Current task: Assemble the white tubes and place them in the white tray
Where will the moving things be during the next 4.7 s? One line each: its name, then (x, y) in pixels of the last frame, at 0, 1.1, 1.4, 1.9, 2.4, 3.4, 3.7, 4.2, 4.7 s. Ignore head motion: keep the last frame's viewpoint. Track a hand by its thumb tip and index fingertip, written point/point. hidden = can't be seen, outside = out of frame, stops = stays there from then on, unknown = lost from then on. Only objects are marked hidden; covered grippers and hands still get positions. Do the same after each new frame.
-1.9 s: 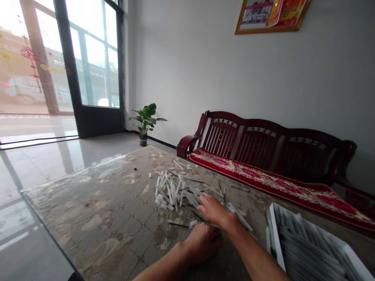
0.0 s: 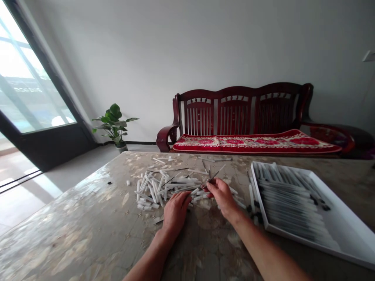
translucent white tube: hidden (196, 193) (194, 191) (195, 191) (186, 188) (192, 190) (194, 190) (194, 191) (198, 194)
thin pen refill: (216, 174) (209, 175) (207, 175) (208, 174) (192, 173) hidden hidden hidden hidden
right hand: (206, 182)/(207, 184) (200, 185)/(199, 185) (199, 185)/(198, 186) (198, 184)/(197, 185) (194, 187)/(190, 184) (202, 189)/(200, 188) (202, 189)/(199, 189) (201, 190)/(200, 189) (202, 188)/(206, 201)

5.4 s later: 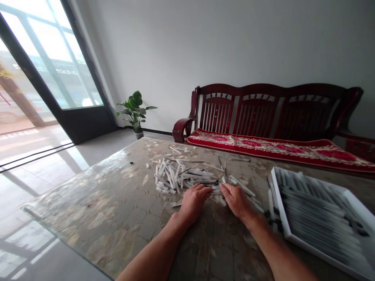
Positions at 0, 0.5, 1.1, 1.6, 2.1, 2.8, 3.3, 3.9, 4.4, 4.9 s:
translucent white tube: (214, 189) (214, 188) (204, 179) (181, 171) (191, 180) (195, 181) (198, 180) (194, 180) (198, 182) (201, 183)
thin pen refill: hidden hidden hidden (189, 206) (210, 182) (209, 181) hidden hidden hidden hidden
small black cap: hidden hidden hidden hidden hidden hidden hidden hidden (230, 182) (217, 184)
left hand: (209, 193)/(213, 190) (208, 193)/(212, 190) (200, 182)/(203, 181) (184, 170)/(185, 170) (193, 177)/(189, 177) (200, 179)/(194, 181) (199, 179)/(193, 180) (197, 177)/(193, 179) (203, 180)/(198, 181) (203, 181)/(198, 181)
right hand: (219, 184)/(222, 196) (219, 184)/(220, 194) (218, 181)/(214, 196) (199, 206)/(196, 206) (215, 182)/(214, 182) (215, 182)/(214, 183) (217, 182)/(217, 184) (253, 197)/(252, 196) (235, 187)/(229, 186) (220, 188)/(214, 186)

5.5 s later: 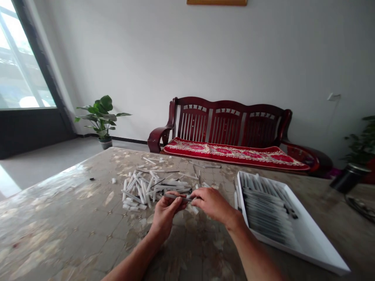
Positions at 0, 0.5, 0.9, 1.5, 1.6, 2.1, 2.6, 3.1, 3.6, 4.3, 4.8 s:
translucent white tube: (182, 196) (263, 197) (260, 202) hidden hidden hidden hidden hidden hidden hidden hidden
translucent white tube: hidden hidden hidden hidden hidden (174, 197) (162, 194) (162, 195) (164, 195) (172, 198) (172, 199)
thin pen refill: hidden hidden hidden hidden hidden hidden (209, 195) (185, 197) (185, 200) hidden hidden
left hand: (182, 198)/(178, 197) (194, 219)/(195, 222) (197, 234)/(200, 229) (179, 212)/(182, 215) (177, 210)/(182, 208) (174, 202)/(176, 202) (170, 191)/(170, 195) (165, 193)/(164, 195) (169, 192)/(166, 195) (175, 197)/(174, 198) (175, 198)/(173, 198)
right hand: (193, 202)/(188, 201) (271, 202)/(266, 203) (266, 206)/(261, 207) (216, 191)/(216, 194) (217, 191)/(216, 192) (205, 194)/(204, 195) (218, 197)/(214, 196) (198, 202)/(192, 202) (195, 202)/(188, 202) (183, 188)/(179, 181) (239, 213)/(232, 212)

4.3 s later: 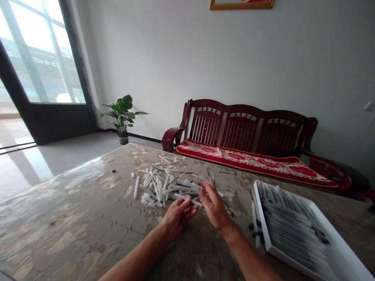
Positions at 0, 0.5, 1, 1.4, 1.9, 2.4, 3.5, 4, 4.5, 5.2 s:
translucent white tube: (189, 200) (188, 200) (189, 199) (190, 198) (191, 199) (191, 200) (192, 202) (189, 200) (195, 195) (208, 211)
small black cap: hidden (249, 221) (216, 200) (207, 200) (205, 200) hidden hidden hidden hidden hidden
left hand: (191, 199)/(190, 199) (190, 200)/(190, 200) (189, 199)/(189, 198) (190, 198)/(187, 196) (192, 199)/(189, 198) (196, 201)/(190, 202) (196, 202)/(191, 202) (192, 196)/(192, 202) (198, 203)/(200, 207) (200, 214)/(206, 212)
right hand: (201, 191)/(196, 183) (258, 225)/(250, 224) (218, 202)/(214, 201) (204, 200)/(204, 201) (205, 202)/(202, 201) (205, 199)/(203, 210) (204, 200)/(205, 215) (224, 215)/(222, 215) (265, 239)/(252, 237) (223, 210)/(216, 208)

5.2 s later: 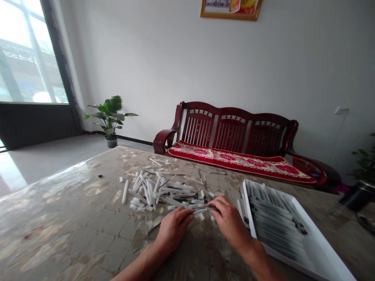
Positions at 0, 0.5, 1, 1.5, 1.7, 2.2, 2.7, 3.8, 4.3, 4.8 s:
translucent white tube: (198, 212) (197, 213) (203, 226) (273, 205) (271, 207) hidden hidden hidden hidden hidden
translucent white tube: hidden hidden hidden hidden hidden hidden hidden (156, 192) (162, 195) (166, 196)
left hand: (191, 216)/(196, 214) (191, 218)/(195, 216) (198, 229)/(202, 225) (187, 213)/(192, 207) (187, 213)/(192, 209) (190, 213)/(193, 219) (175, 202)/(177, 218) (158, 188)/(160, 192) (165, 189)/(163, 193) (169, 191)/(167, 196)
right hand: (213, 210)/(206, 209) (207, 214)/(200, 213) (208, 227)/(204, 230) (276, 204)/(274, 206) (277, 209)/(273, 209) (227, 203)/(221, 201) (180, 203)/(180, 202) (172, 223)/(168, 226) (199, 214)/(193, 211) (196, 213)/(192, 213)

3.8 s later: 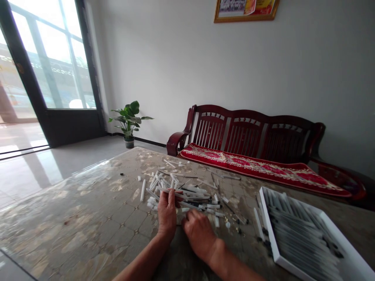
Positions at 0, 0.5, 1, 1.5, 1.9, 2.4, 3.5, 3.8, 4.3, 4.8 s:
translucent white tube: (172, 193) (177, 196) (181, 197) (195, 206) (194, 205) (195, 205) (195, 204) (194, 205) (205, 207) (210, 204)
small black cap: hidden hidden hidden hidden (228, 215) (230, 217) (211, 210) (211, 209) hidden hidden
left hand: (174, 189)/(175, 193) (181, 191)/(178, 194) (184, 193)/(182, 198) (206, 210)/(204, 210) (196, 204)/(194, 205) (194, 204)/(193, 204) (199, 204)/(194, 204) (198, 204)/(193, 205) (204, 201)/(200, 204) (214, 203)/(208, 204)
right hand: (187, 225)/(182, 228) (213, 219)/(207, 216) (211, 218)/(207, 218) (208, 215)/(204, 205) (227, 217)/(226, 218) (233, 222)/(227, 220) (214, 214)/(210, 213) (211, 211)/(209, 206) (215, 209)/(210, 202) (221, 203)/(219, 208)

